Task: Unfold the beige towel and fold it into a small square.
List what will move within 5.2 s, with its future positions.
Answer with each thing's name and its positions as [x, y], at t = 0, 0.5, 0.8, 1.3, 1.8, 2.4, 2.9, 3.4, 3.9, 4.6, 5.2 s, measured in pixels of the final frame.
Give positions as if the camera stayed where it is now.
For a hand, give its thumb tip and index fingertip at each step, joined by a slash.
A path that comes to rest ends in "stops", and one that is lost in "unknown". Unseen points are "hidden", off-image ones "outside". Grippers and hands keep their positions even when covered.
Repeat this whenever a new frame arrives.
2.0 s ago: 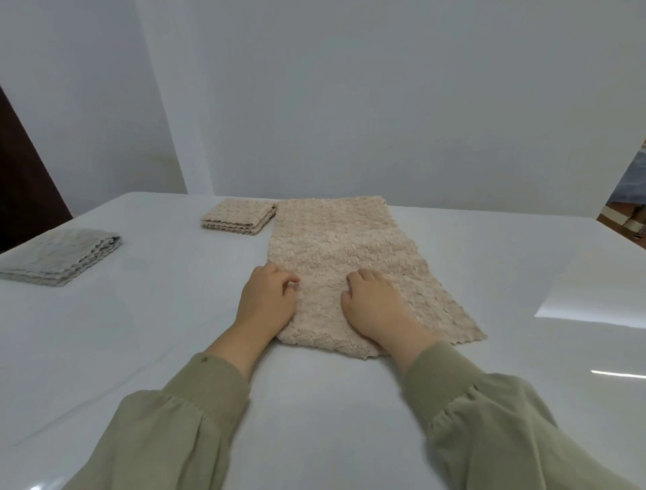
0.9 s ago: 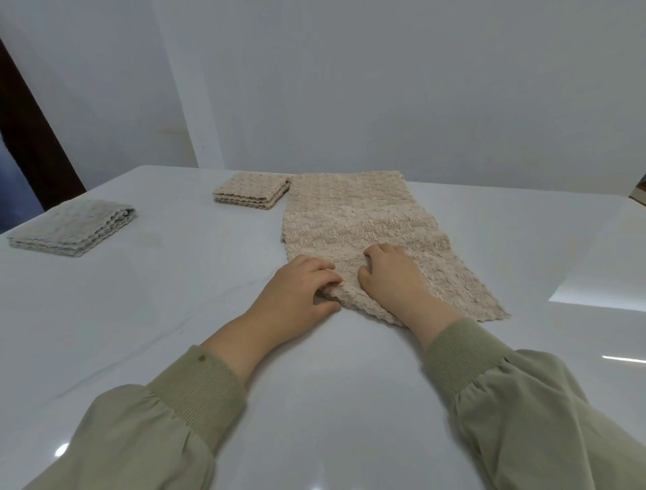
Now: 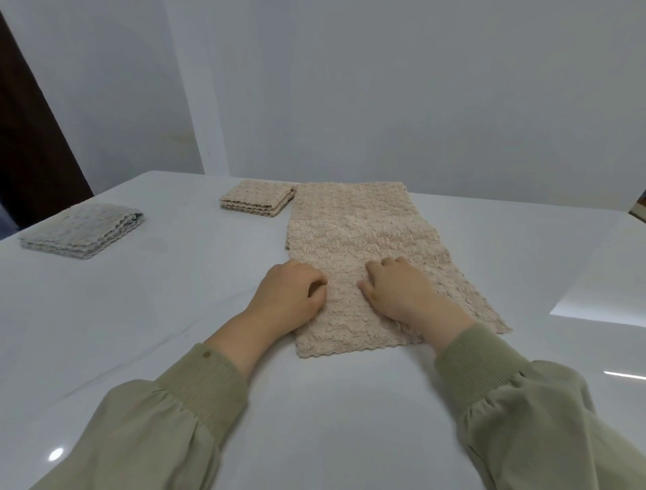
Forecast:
beige textured towel: [371, 275] [364, 297] [370, 315] [359, 317] [366, 318] [365, 316] [369, 303] [360, 266] [361, 265] [383, 293] [376, 278]
left hand: [325, 282]/[326, 283] [311, 267]/[297, 291] [293, 257]/[297, 251] [290, 252]/[280, 243] [291, 255]/[294, 253] [291, 257]/[293, 248] [281, 228]/[291, 222] [295, 240]/[289, 221] [309, 243]/[318, 234] [288, 251]/[290, 262] [308, 242]/[302, 251]
right hand: [360, 276]/[372, 269] [388, 275]/[404, 285] [405, 268]/[407, 277] [419, 243]/[418, 251] [423, 252]/[430, 229] [442, 248]/[437, 256] [432, 233]/[423, 233] [427, 230]/[420, 236] [426, 236]/[419, 239] [469, 250]/[467, 266] [459, 234]/[452, 237]

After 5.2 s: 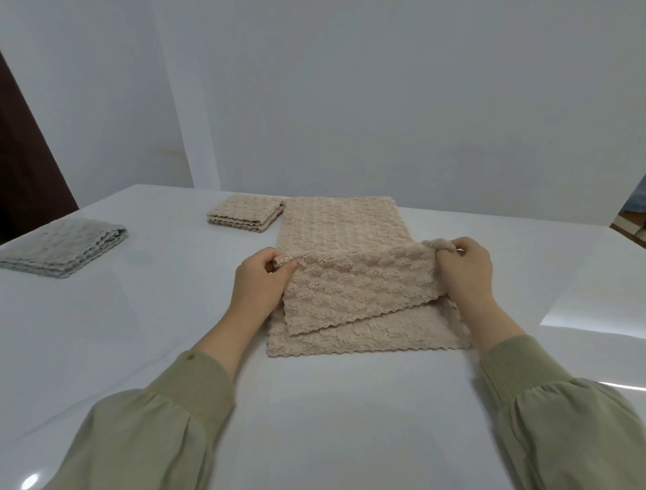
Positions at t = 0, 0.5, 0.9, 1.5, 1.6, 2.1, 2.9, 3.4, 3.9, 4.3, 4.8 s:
beige textured towel: [365, 296] [352, 275] [350, 274] [352, 277] [353, 277] [353, 283] [353, 288] [358, 305] stops
left hand: [295, 259]/[289, 268] [315, 289]/[311, 265] [303, 286]/[310, 287] [293, 300]/[299, 287] [298, 300]/[304, 294] [287, 303]/[293, 305] [296, 316]/[300, 318] [323, 289]/[328, 307] [329, 294]/[316, 269] [318, 292]/[304, 269] [285, 276]/[280, 259]
right hand: [448, 251]/[441, 253] [416, 273]/[413, 247] [373, 285]/[379, 259] [426, 296]/[415, 289] [424, 299]/[412, 291] [423, 307]/[409, 307] [421, 316]/[409, 319] [400, 306]/[410, 318] [386, 283]/[397, 264] [404, 276]/[410, 258] [331, 275]/[326, 266]

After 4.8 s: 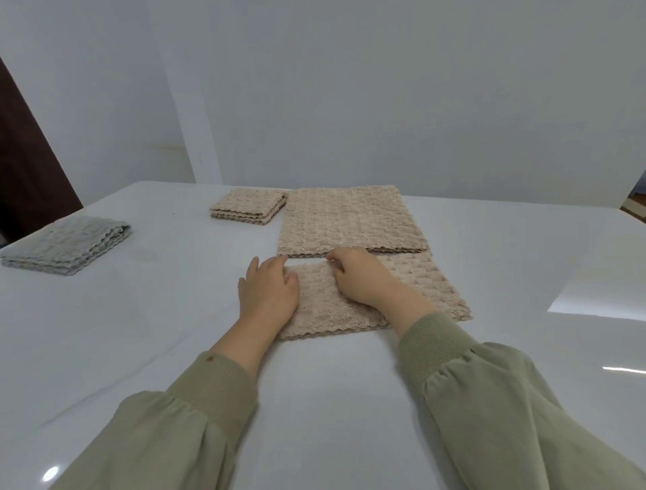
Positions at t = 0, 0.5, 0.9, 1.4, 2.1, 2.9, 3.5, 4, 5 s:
beige textured towel: [361, 293] [359, 295] [349, 300] [361, 318] [365, 307] [357, 313] [342, 282] [341, 294] [338, 301]
left hand: [289, 267]/[284, 251] [300, 274]/[280, 245] [300, 266]/[302, 259] [268, 255]/[268, 240] [313, 269]/[296, 254] [302, 272]/[280, 257] [298, 248]/[309, 234] [303, 269]/[300, 243] [327, 332]/[325, 290]
right hand: [336, 265]/[330, 257] [326, 274]/[336, 267] [345, 273]/[371, 261] [362, 276]/[357, 276] [371, 273]/[358, 245] [369, 258]/[375, 262] [371, 271]/[363, 259] [396, 259]/[384, 251] [364, 311]/[360, 296]

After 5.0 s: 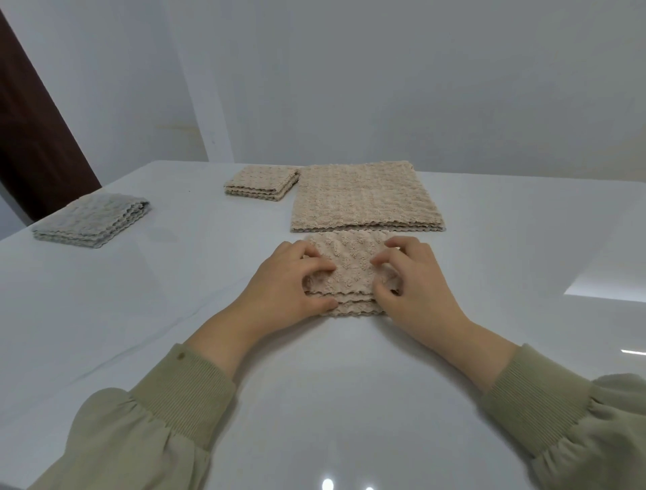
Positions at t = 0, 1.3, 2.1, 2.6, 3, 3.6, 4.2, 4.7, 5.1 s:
beige textured towel: [351, 271] [356, 270] [359, 273] [351, 275] [356, 277] [360, 275] [353, 257] [281, 281] [175, 328]
left hand: [340, 300]/[338, 261] [331, 286]/[329, 292] [339, 303]/[328, 305] [333, 241]/[344, 233] [342, 270]/[334, 239] [339, 275]/[326, 236] [327, 248]/[330, 244] [262, 266]/[259, 255] [146, 309]/[143, 296]
right hand: [377, 281]/[373, 266] [379, 301]/[383, 298] [401, 304]/[405, 317] [362, 253]/[361, 238] [366, 255]/[371, 238] [373, 247]/[391, 247] [380, 228]/[368, 222] [304, 263]/[314, 247] [200, 302]/[204, 302]

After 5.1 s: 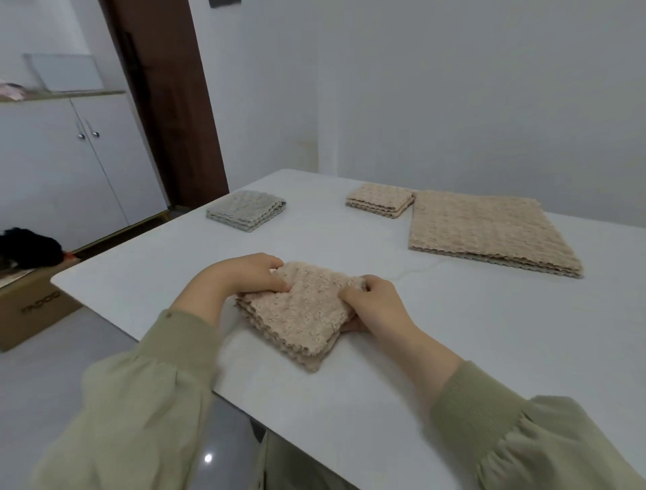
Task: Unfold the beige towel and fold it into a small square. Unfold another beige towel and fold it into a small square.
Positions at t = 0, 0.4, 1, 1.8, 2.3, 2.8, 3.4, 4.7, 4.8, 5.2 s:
beige textured towel: [301, 310] [292, 314] [268, 311] stops
beige textured towel: [483, 228] [483, 228] [483, 228] [483, 221] [481, 218] [502, 206] [494, 200] [501, 260] [498, 274] [469, 274]
left hand: [293, 288]/[286, 277] [283, 282]/[276, 257] [436, 260]/[426, 231] [429, 236]/[429, 238] [426, 224]/[429, 226] [479, 201]/[492, 169] [491, 161]/[514, 137] [469, 174]/[468, 163] [439, 179]/[426, 165] [441, 243]/[436, 217]
right hand: [340, 292]/[340, 293] [330, 287]/[339, 264] [487, 279]/[489, 263] [509, 250]/[512, 241] [543, 241]/[536, 235] [547, 186]/[533, 199] [503, 175]/[505, 155] [550, 175]/[552, 178] [566, 194]/[569, 188] [519, 259]/[525, 239]

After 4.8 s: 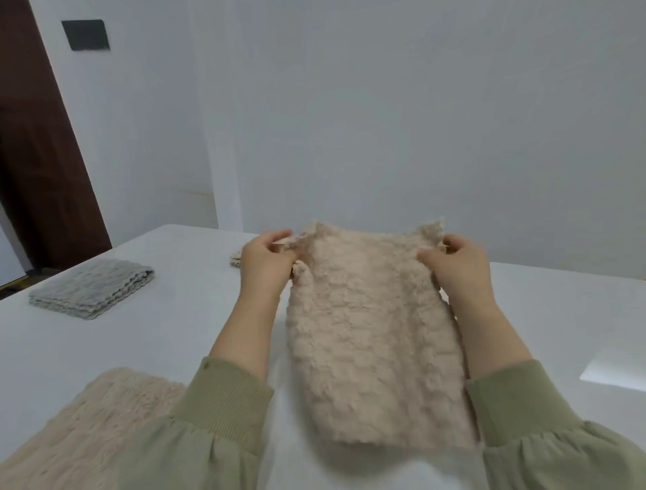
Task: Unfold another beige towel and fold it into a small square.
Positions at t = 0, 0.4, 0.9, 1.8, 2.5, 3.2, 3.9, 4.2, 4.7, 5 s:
beige textured towel: [376, 336] [357, 333] [357, 340] [371, 371] [361, 380] [364, 376] [368, 378] [372, 375] [381, 363] [382, 378]
left hand: [303, 245]/[292, 229] [322, 306]/[317, 277] [354, 360]/[355, 347] [330, 355]/[339, 355] [295, 335]/[310, 328] [291, 315]/[282, 294] [307, 307]/[301, 294] [293, 297]/[292, 295] [294, 301]/[305, 306] [301, 331]/[307, 320]
right hand: [418, 253]/[420, 247] [396, 314]/[401, 290] [375, 345]/[383, 343] [404, 370]/[411, 367] [420, 359]/[423, 368] [423, 316]/[430, 297] [436, 326]/[431, 321] [443, 301]/[445, 319] [456, 305]/[448, 293] [478, 334]/[468, 317]

